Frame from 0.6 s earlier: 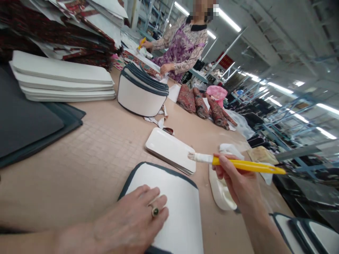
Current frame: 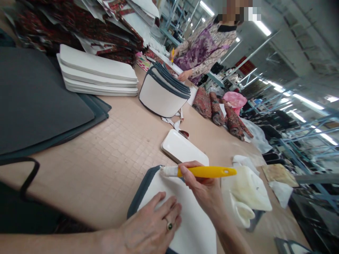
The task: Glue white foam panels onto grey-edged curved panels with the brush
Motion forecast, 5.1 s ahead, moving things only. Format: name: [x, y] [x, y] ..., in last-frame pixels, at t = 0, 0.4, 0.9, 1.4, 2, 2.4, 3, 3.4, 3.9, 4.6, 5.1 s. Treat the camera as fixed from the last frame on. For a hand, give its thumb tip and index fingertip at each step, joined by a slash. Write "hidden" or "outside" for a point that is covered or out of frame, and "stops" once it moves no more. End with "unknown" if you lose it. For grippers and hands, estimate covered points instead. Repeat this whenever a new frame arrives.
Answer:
yellow-handled glue brush: [198, 171] [219, 186] [257, 216] outside [201, 232] outside outside outside outside [234, 176] [216, 166]
white foam panel: [184, 149] [184, 149] [184, 149] [184, 149] [184, 149] [184, 149] [184, 149] [184, 149] [184, 149] [189, 154] [188, 150]
left hand: [167, 241]/[184, 222] [168, 241]/[185, 222] [159, 233]/[187, 225] [157, 215]/[191, 213] [155, 195]/[183, 180] [156, 195]/[183, 182] [163, 187]/[182, 178] [167, 188]/[182, 176] [171, 165]/[182, 148] [164, 150]/[180, 142] [163, 139]/[169, 140]
right hand: [182, 167]/[180, 170] [201, 181]/[198, 183] [238, 206]/[235, 207] [263, 230]/[257, 227] [175, 224]/[172, 231] [205, 253]/outside outside outside outside [219, 172]/[219, 163] [205, 172]/[209, 155]

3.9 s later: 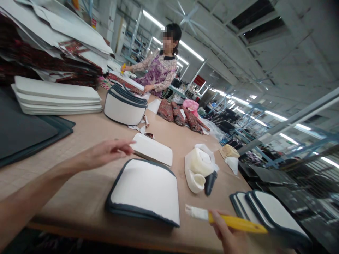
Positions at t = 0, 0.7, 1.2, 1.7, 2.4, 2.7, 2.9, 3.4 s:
yellow-handled glue brush: [225, 221] [181, 153] [174, 152] [189, 137] [214, 183] [210, 186] stops
white foam panel: [152, 149] [154, 150] [154, 148] [163, 130] [175, 174] [172, 186] [170, 186] [173, 192]
left hand: [126, 149]/[136, 139] [131, 151]/[143, 141] [129, 142]/[135, 141] [140, 120]/[137, 119] [138, 151]/[138, 146] [126, 171]/[132, 166] [123, 178]/[131, 169] [120, 186]/[131, 172]
right hand: [214, 207]/[211, 212] [172, 154]/[173, 149] [168, 159]/[168, 146] [181, 138]/[184, 129] [198, 179]/[209, 168] [192, 184]/[203, 171] stops

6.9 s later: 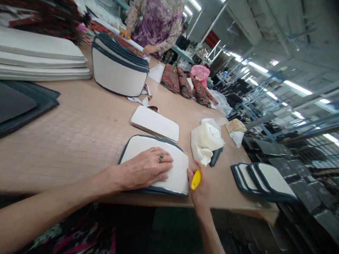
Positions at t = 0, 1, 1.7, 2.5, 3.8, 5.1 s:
yellow-handled glue brush: [197, 177] [196, 181] [200, 175] [196, 172] [208, 169] [212, 180]
white foam panel: [158, 164] [158, 167] [162, 163] [158, 165] [165, 166] [160, 175]
grey-edged curved panel: [156, 166] [154, 169] [158, 163] [154, 165] [160, 167] [156, 175]
left hand: [168, 174]/[174, 172] [177, 158]/[179, 142] [180, 158]/[190, 142] [180, 156]/[181, 144] [182, 164]/[185, 149] [182, 162]/[186, 156]
right hand: [191, 169]/[194, 162] [185, 174]/[191, 169] [190, 168]/[195, 164] [188, 165]/[190, 161] [195, 163]/[200, 158] [195, 172]/[204, 169]

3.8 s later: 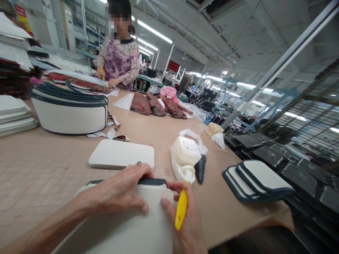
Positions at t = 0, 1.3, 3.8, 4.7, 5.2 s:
yellow-handled glue brush: [183, 201] [188, 217] hidden hidden [185, 211]
white foam panel: [122, 222] [114, 242] outside hidden [118, 225]
grey-edged curved panel: [122, 222] [114, 243] outside hidden [109, 234]
left hand: [145, 209]/[150, 185] [146, 205]/[153, 192] [73, 215]/[89, 200] unknown
right hand: [165, 199]/[173, 188] [166, 214]/[179, 203] unknown

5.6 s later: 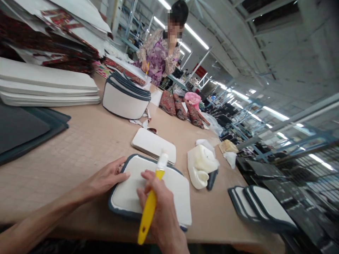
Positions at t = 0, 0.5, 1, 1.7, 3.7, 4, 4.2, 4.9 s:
yellow-handled glue brush: [152, 198] [177, 192] [168, 196] [185, 180] hidden hidden hidden [225, 163]
white foam panel: [153, 190] [153, 189] [155, 193] [154, 191] hidden hidden hidden [154, 239]
grey-edged curved panel: [151, 191] [152, 191] [154, 194] [153, 192] hidden hidden hidden [151, 245]
grey-edged curved panel: [124, 103] [124, 103] [124, 103] [124, 103] [124, 109] [127, 110] [128, 111] [161, 157]
left hand: [134, 175]/[136, 165] [139, 174]/[142, 166] [155, 188]/[164, 179] [158, 191]/[162, 178] [114, 97]/[119, 87] [112, 105]/[122, 98] [115, 103]/[122, 95] [148, 127]/[164, 121]
right hand: [145, 192]/[143, 186] [166, 190]/[166, 189] [161, 193]/[159, 180] [180, 180]/[177, 176] unknown

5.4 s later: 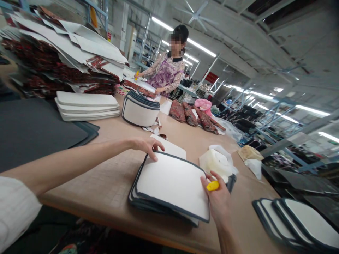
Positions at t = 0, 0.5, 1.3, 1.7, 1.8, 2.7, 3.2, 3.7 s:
yellow-handled glue brush: [213, 186] [203, 186] [246, 183] [239, 188] [244, 194] [226, 157] [168, 127] [176, 133]
grey-edged curved panel: [173, 185] [165, 189] [153, 186] [153, 186] [153, 186] [163, 185] stops
left hand: [156, 162]/[164, 153] [161, 182]/[169, 163] [171, 186]/[175, 158] [172, 190]/[177, 160] [172, 191]/[177, 160] [154, 152]/[159, 154] [152, 155]/[155, 155] [152, 156]/[158, 155]
right hand: [203, 177]/[209, 172] [197, 180]/[201, 175] [236, 177]/[235, 184] [231, 182]/[230, 187] [235, 186]/[234, 191] [212, 152]/[212, 153] [161, 126]/[162, 130] [170, 132]/[171, 135]

